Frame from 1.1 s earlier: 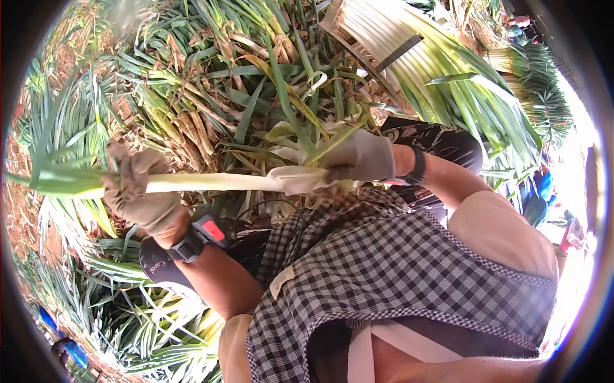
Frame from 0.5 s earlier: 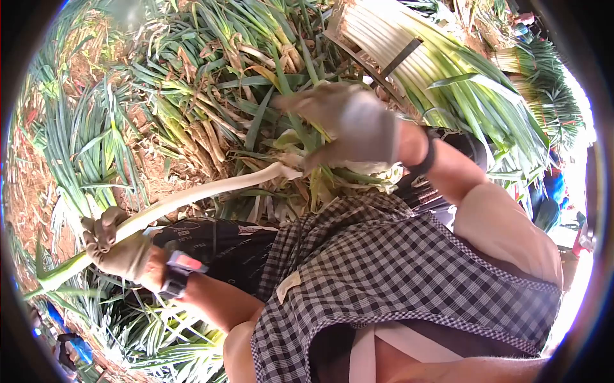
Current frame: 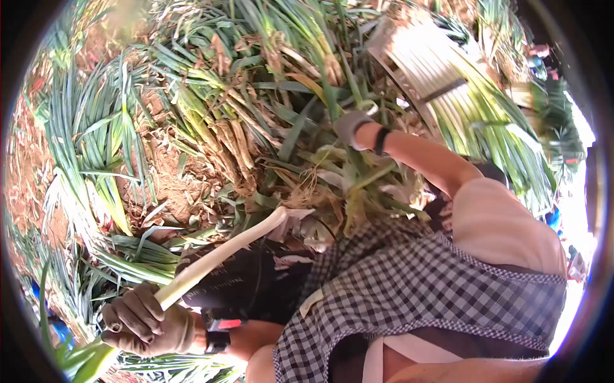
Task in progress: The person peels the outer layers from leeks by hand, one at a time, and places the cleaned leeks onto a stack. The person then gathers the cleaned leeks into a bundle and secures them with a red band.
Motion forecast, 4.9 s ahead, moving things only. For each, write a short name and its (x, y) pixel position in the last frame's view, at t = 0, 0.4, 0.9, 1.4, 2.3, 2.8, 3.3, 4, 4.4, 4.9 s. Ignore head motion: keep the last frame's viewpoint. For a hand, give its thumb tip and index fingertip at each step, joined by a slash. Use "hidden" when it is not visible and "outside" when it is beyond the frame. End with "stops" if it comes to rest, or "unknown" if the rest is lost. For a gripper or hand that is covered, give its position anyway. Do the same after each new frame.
peeled leek with white stalk: (182, 283) (158, 241) (150, 244) (151, 242) (248, 188) (268, 202) (271, 191) (240, 232) (273, 190) (277, 198)
small bunch of unpeeled leeks: (211, 132) (211, 132) (210, 134) (230, 150) (273, 162) (283, 161) (284, 147) (324, 107) (281, 152) (280, 156)
left hand: (103, 328)/(121, 325) (109, 254)/(127, 245) (110, 255)/(127, 246) (137, 217)/(140, 198) (259, 145)/(253, 137) (274, 167)/(270, 157) (287, 154)/(290, 149) (229, 176)/(221, 158) (280, 132)/(271, 125) (277, 137)/(261, 127)
right hand: (341, 138)/(338, 133) (231, 167)/(232, 165) (222, 159)/(219, 151) (317, 207)/(303, 164) (310, 167)/(308, 141) (381, 185)/(383, 147) (339, 204)/(343, 180) (397, 190)/(390, 153) (351, 213)/(350, 181) (332, 186)/(342, 175)

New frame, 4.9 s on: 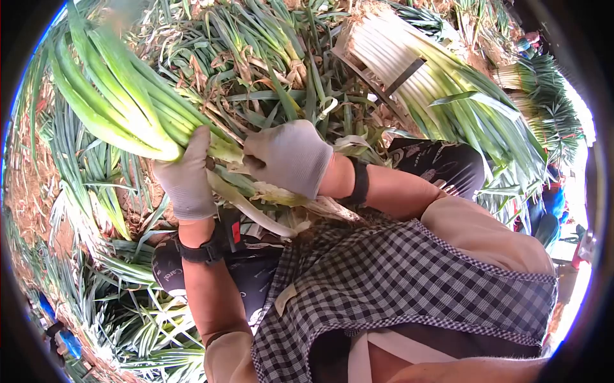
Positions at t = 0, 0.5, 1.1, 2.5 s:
peeled leek with white stalk: (206, 174) (210, 170) (227, 162) (257, 159)
small bunch of unpeeled leeks: (226, 149) (247, 150) (260, 142) (272, 137)
left hand: (201, 128)/(191, 123) (213, 136)/(207, 130) (221, 138)/(224, 127) (267, 141)/(263, 127)
right hand: (252, 163)/(262, 155) (290, 147)/(293, 149) (293, 147)/(292, 137) (324, 164)/(324, 163)

